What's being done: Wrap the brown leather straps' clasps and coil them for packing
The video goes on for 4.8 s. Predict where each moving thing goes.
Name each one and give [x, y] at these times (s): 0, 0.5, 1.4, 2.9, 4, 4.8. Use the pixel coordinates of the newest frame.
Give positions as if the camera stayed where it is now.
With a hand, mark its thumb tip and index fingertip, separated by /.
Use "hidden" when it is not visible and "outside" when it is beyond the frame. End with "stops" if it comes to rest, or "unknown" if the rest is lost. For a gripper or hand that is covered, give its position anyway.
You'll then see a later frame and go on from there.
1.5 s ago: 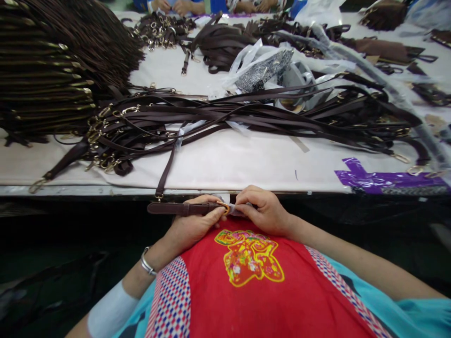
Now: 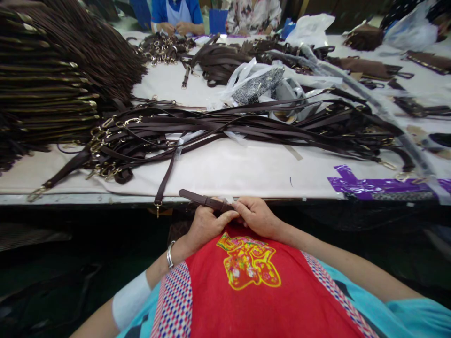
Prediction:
brown leather strap with gold clasp: [220, 205] [229, 195] [226, 193] [231, 215] [236, 220] [235, 214]
translucent plastic sleeve: [231, 201] [239, 207] [234, 204] [228, 206] [233, 214] [243, 207]
left hand: [235, 212]/[231, 212] [232, 209]/[233, 209] [217, 198]/[219, 200] [226, 219]/[224, 218] [228, 225]/[225, 230] [225, 201]/[233, 208]
right hand: [231, 204]/[238, 219] [236, 191]/[238, 207] [233, 191]/[233, 205] [235, 223]/[230, 214] [249, 221]/[243, 219] [261, 206]/[258, 221]

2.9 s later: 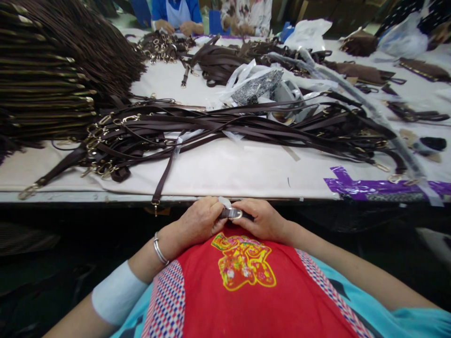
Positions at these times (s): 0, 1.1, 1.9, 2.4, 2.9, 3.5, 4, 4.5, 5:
brown leather strap with gold clasp: [230, 214] [235, 219] [234, 213] [254, 191] [276, 170] [227, 170] [208, 176] [229, 175] [229, 177]
translucent plastic sleeve: [227, 206] [232, 213] [242, 206] [214, 180] [216, 159] [182, 153] [199, 154] [236, 129] [234, 131]
left hand: [224, 218]/[222, 218] [227, 224]/[224, 230] [225, 200]/[233, 207] [179, 180]/[174, 184] unknown
right hand: [234, 222]/[229, 214] [248, 221]/[242, 218] [260, 205]/[257, 220] [262, 185]/[270, 197] [290, 159]/[296, 175] [235, 167]/[237, 181] [226, 180]/[225, 171] [220, 169]/[223, 168] [220, 168]/[222, 166]

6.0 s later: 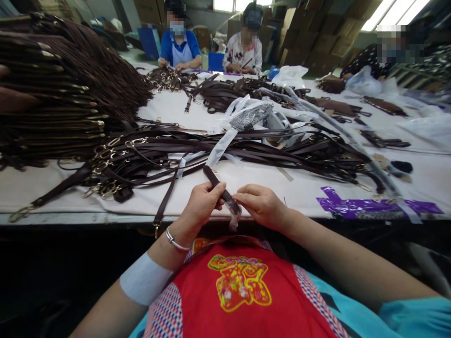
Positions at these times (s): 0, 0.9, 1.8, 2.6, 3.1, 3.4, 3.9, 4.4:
brown leather strap with gold clasp: [227, 196] [226, 194] [240, 193] [239, 189] [235, 195] [217, 201] [208, 201] [202, 198]
translucent plastic sleeve: [220, 155] [215, 158] [215, 172] [219, 177] [210, 173] [202, 176] stops
left hand: [227, 184]/[223, 194] [233, 192]/[229, 204] [231, 184]/[236, 186] [232, 172]/[231, 185] [204, 160]/[208, 169] [192, 159]/[197, 164] [191, 160]/[196, 161] [192, 158]/[195, 158]
right hand: [241, 202]/[233, 204] [238, 199]/[238, 201] [234, 188]/[229, 178] [241, 184]/[238, 188] [237, 165]/[239, 174] [230, 200]/[231, 202] [226, 201]/[225, 204] [223, 199]/[221, 202]

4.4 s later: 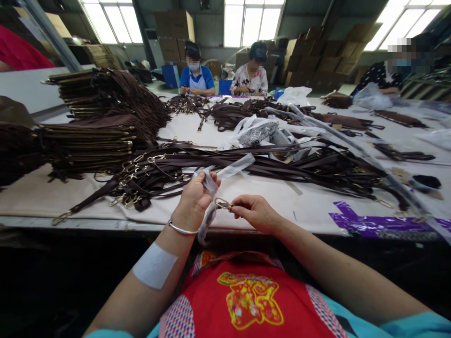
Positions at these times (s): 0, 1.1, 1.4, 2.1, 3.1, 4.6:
brown leather strap with gold clasp: [213, 208] [206, 203] [206, 211] [195, 222] stops
translucent plastic sleeve: [211, 185] [205, 192] [208, 194] [189, 226] [188, 223] [183, 219]
left hand: [204, 172]/[207, 172] [198, 198]/[196, 199] [204, 215]/[203, 223] [183, 214]/[185, 216] [188, 216]/[190, 218] [193, 218]/[199, 214]
right hand: [232, 209]/[230, 212] [203, 187]/[205, 190] [199, 187]/[200, 189] [205, 217]/[207, 222] [205, 221]/[210, 225] [203, 221]/[205, 231]

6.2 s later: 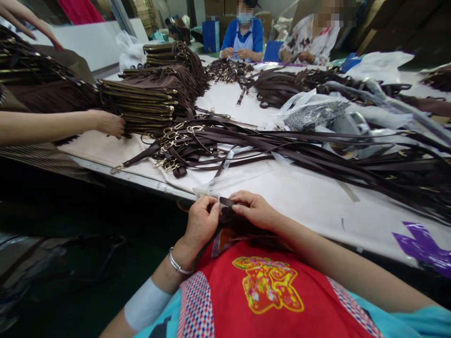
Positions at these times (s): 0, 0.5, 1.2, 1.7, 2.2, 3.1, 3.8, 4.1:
brown leather strap with gold clasp: [225, 203] [222, 204] [221, 207] [221, 206] [215, 218] [213, 227] [246, 209] [239, 224]
translucent plastic sleeve: [213, 197] [211, 195] [211, 194] [207, 188] [232, 197] [201, 227] [242, 208] [236, 224]
left hand: [219, 204]/[220, 207] [216, 204]/[218, 207] [216, 207]/[218, 211] [218, 205]/[219, 209] [222, 219]/[222, 218] [126, 217]/[128, 221] [193, 198]/[191, 201] [188, 220]/[184, 212]
right hand: [233, 209]/[227, 206] [225, 204]/[220, 198] [225, 210]/[226, 211] [227, 211]/[220, 208] [224, 203]/[224, 206] [266, 244]/[264, 242] [304, 236]/[302, 230] [325, 227]/[323, 226]

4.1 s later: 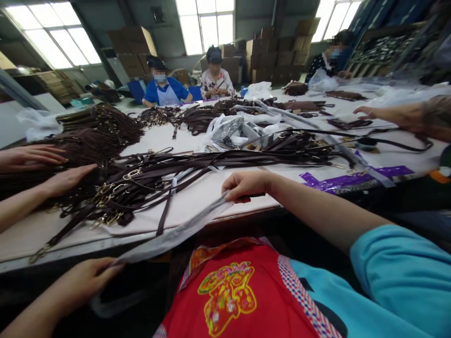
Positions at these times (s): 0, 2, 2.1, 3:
brown leather strap with gold clasp: [180, 235] [142, 139] [220, 131] [291, 99]
translucent plastic sleeve: [176, 237] [140, 137] [220, 131] [291, 99]
left hand: [136, 261]/[132, 256] [127, 99]/[146, 106] unknown
right hand: [225, 202]/[229, 203] [131, 179]/[155, 173] [213, 71]/[218, 85] [360, 110]/[357, 110]

